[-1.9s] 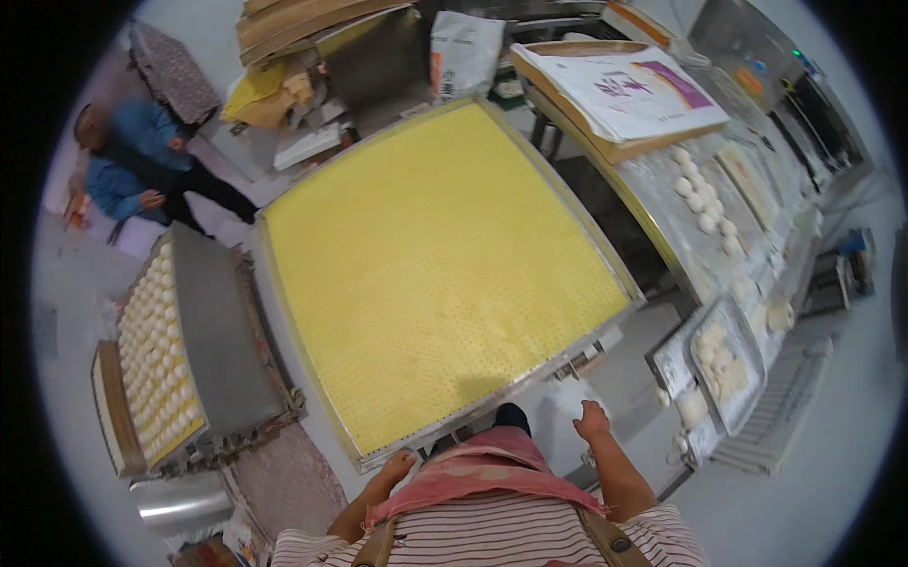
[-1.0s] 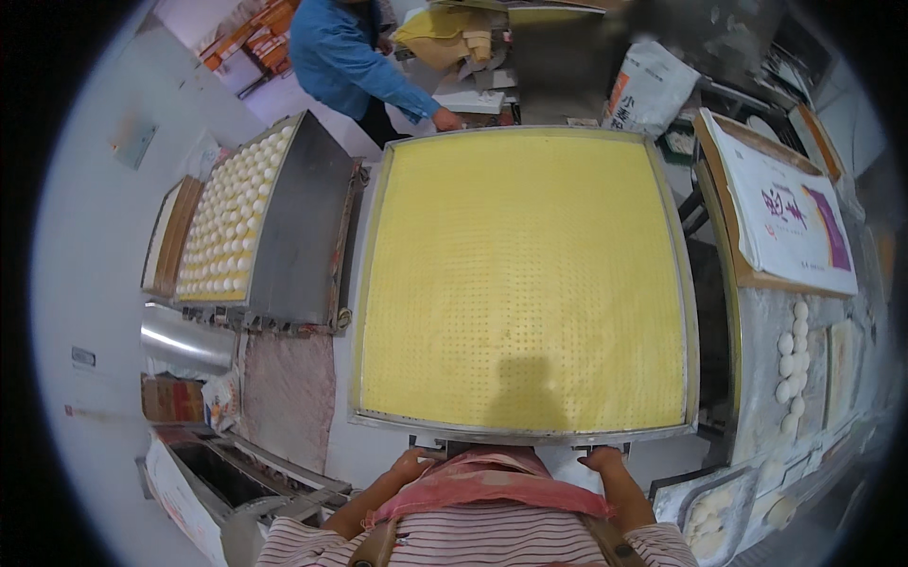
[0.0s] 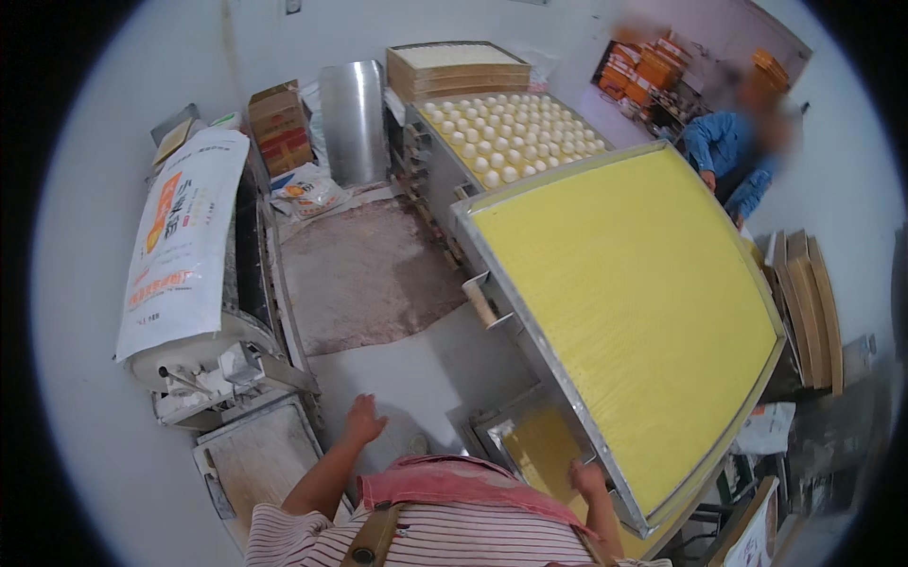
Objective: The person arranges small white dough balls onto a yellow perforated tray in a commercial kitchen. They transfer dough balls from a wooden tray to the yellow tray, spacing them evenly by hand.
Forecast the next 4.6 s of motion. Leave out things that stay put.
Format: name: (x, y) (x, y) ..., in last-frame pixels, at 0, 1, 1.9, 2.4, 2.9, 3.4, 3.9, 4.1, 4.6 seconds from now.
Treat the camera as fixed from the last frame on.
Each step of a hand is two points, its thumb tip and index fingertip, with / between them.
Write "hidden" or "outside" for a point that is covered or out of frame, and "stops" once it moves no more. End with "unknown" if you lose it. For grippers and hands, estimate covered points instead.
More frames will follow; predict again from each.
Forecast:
perforated metal steamer tray: (627, 308) (555, 156) (522, 176) (515, 156) (520, 158) (529, 159) stops
yellow steamer liner: (631, 305) (558, 150) (522, 163) (515, 145) (519, 148) (531, 148) stops
left hand: (386, 420)/(373, 396) (343, 355)/(346, 360) (383, 154)/(381, 160) (428, 101)/(428, 98) (427, 109)/(426, 110) (422, 101)/(420, 102) (364, 121)/(365, 119) (395, 102)/(398, 99) (423, 109)/(421, 105)
right hand: (571, 467)/(577, 474) (511, 185)/(511, 200) (480, 229)/(481, 231) (488, 229)/(488, 230) (489, 222)/(489, 222) (518, 197)/(518, 206) (510, 179)/(514, 184) (526, 205)/(537, 210) (537, 245)/(544, 254)

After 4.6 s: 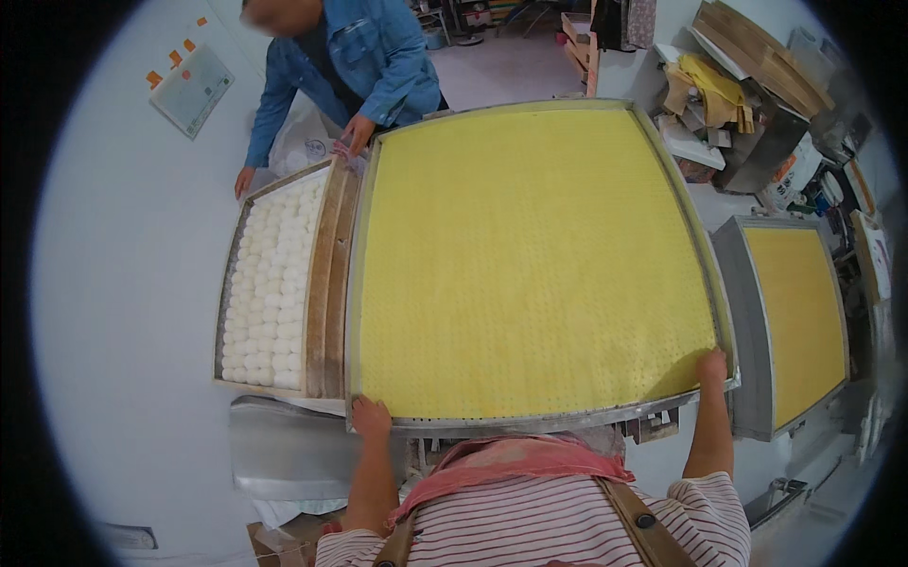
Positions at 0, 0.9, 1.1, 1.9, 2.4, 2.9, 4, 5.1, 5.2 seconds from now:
yellow steamer liner: (532, 262) (538, 264) (533, 263) (515, 270) (515, 270) (515, 270) (515, 270) (556, 266) (557, 261)
left hand: (380, 403)/(366, 401) (381, 408)/(371, 406) (376, 407)/(361, 403) (357, 440)/(345, 428) (296, 467)/(286, 461) (285, 430)/(283, 427) (388, 397)/(380, 371) (374, 346)/(377, 343) (358, 309)/(362, 302)
right hand: (705, 357)/(714, 353) (717, 358)/(718, 359) (715, 354)/(717, 349) (604, 321)/(613, 293) (452, 256)/(472, 227) (350, 346)/(357, 335) (618, 356)/(641, 345) (709, 366)/(713, 366) (704, 363)/(706, 364)

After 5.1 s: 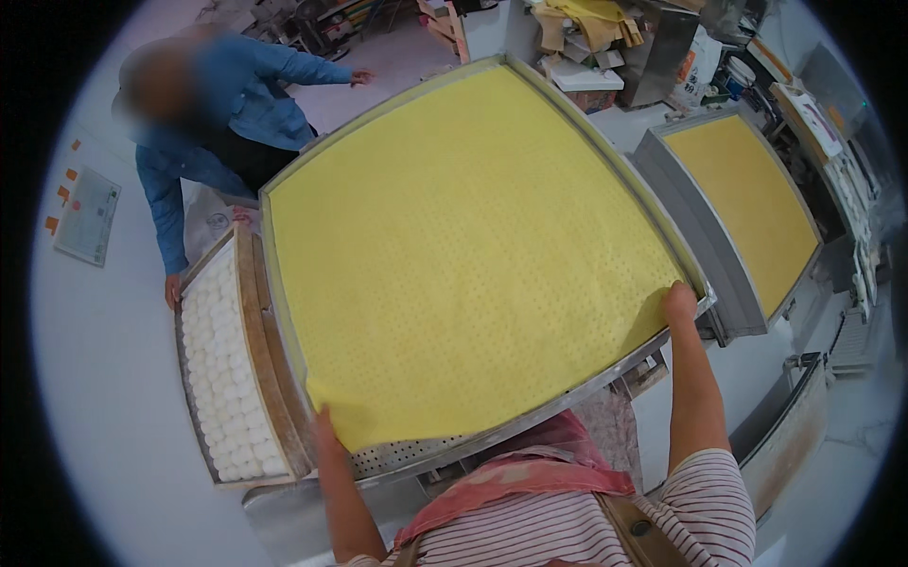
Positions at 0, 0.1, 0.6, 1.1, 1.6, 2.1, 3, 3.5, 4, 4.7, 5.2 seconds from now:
yellow steamer liner: (468, 255) (465, 251) (471, 216) (462, 212) (466, 208) (475, 200) (531, 112) (533, 118) (467, 196) (462, 253) (463, 255)
left hand: (326, 405)/(329, 399) (292, 381)/(294, 370) (181, 287)/(190, 275) (168, 287)/(179, 275) (167, 248)/(178, 236) (172, 203)/(184, 191) (594, 121)/(581, 115) (626, 175)/(612, 169) (356, 387)/(358, 381) (370, 444)/(355, 442) (370, 453)/(353, 443)
right hand: (670, 292)/(673, 291) (663, 291)/(666, 292) (678, 239)/(684, 241) (676, 233)/(683, 235) (672, 250)/(678, 250) (668, 254)/(674, 257) (680, 272)/(679, 261) (678, 267)/(676, 262) (675, 232)/(667, 241) (700, 263)/(700, 262) (698, 264)/(698, 267)

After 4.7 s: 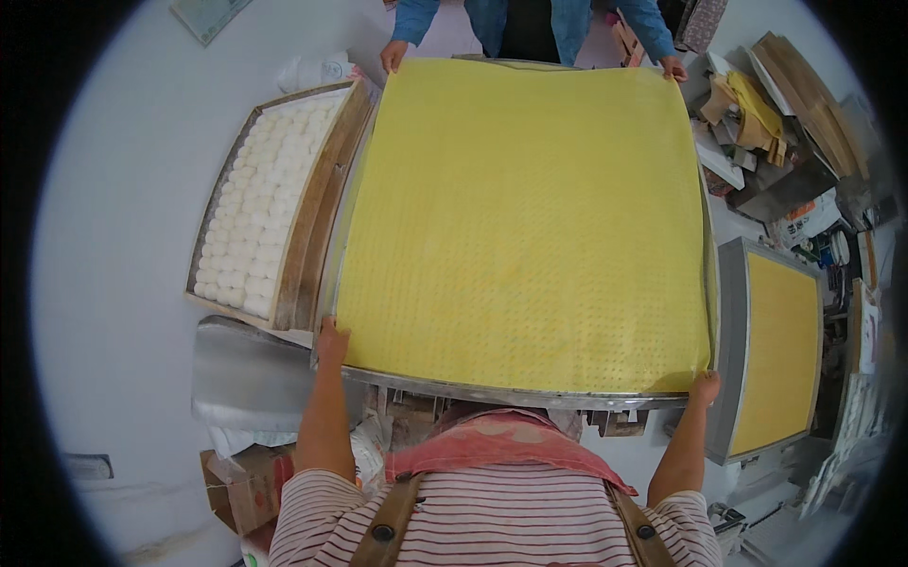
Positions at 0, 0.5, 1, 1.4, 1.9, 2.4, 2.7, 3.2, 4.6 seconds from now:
left hand: (345, 330)/(334, 322) (340, 337)/(331, 321) (384, 353)/(369, 322) (385, 355)/(372, 321) (320, 346)/(303, 322) (201, 320)/(204, 321) (201, 298)/(211, 303) (212, 302)/(217, 306) (199, 289)/(206, 289)
right hand: (706, 372)/(707, 372) (704, 372)/(702, 374) (624, 360)/(650, 335) (621, 364)/(653, 333) (606, 350)/(630, 320) (329, 309)/(344, 293) (309, 322)/(339, 315) (303, 326)/(323, 327) (306, 314)/(320, 316)

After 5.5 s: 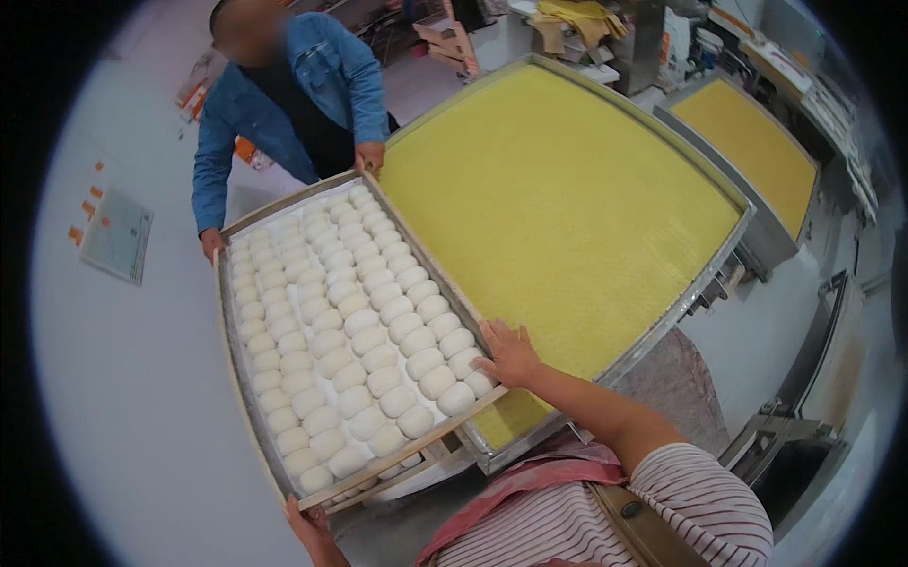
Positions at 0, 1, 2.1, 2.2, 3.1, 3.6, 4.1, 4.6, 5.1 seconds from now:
wooden dough tray: (348, 333) (383, 246) (359, 375) (363, 366) (334, 295) hidden hidden hidden hidden
white flour-sack sheet: hidden (601, 192) (295, 324) (300, 345) (289, 322) hidden hidden hidden hidden
left hand: (289, 498)/(294, 491) (398, 345)/(345, 268) (302, 497)/(300, 495) (304, 494)/(303, 492) (267, 465)/(273, 447) (444, 397)/(410, 373) (519, 426)/(491, 417) (529, 425)/(500, 416) (466, 449)/(443, 448)
right hand: (478, 361)/(486, 321) (659, 250)/(663, 241) (305, 408)/(312, 385) (303, 451)/(298, 429) (518, 301)/(513, 263) (670, 324)/(676, 296) (705, 306)/(706, 280) (663, 329)/(653, 301) (542, 351)/(531, 320)

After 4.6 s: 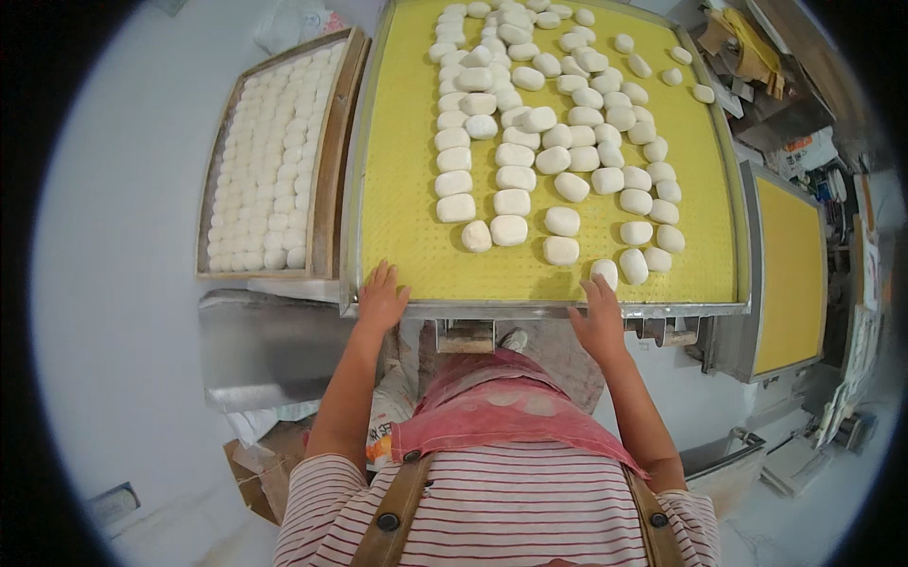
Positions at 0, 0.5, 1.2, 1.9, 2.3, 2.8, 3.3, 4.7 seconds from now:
white dough ball: (455, 208) (455, 208) (396, 267) (387, 264) stops
white dough ball: (477, 235) (477, 235) (477, 235) (477, 235) (432, 231) (400, 223) stops
white dough ball: (453, 183) (453, 183) (453, 183) (453, 183) (453, 183) (453, 183) (458, 200) (397, 178)
white dough ball: (453, 160) (453, 160) (453, 160) (453, 160) (453, 160) (453, 160) (453, 160) (456, 180)
left hand: (406, 289)/(390, 263) (338, 270)/(324, 257) (356, 270)/(342, 257) (350, 272)/(338, 261) (352, 270)/(337, 261) (355, 269)/(338, 260) (350, 274)/(338, 262) (349, 276)/(338, 266)
right hand: (573, 310)/(586, 280) (459, 235)/(469, 202) (399, 275)/(403, 259) (475, 255)/(461, 215) (449, 243)/(429, 215) (409, 230)/(406, 212) (465, 217)/(452, 186) (466, 197)/(455, 171)

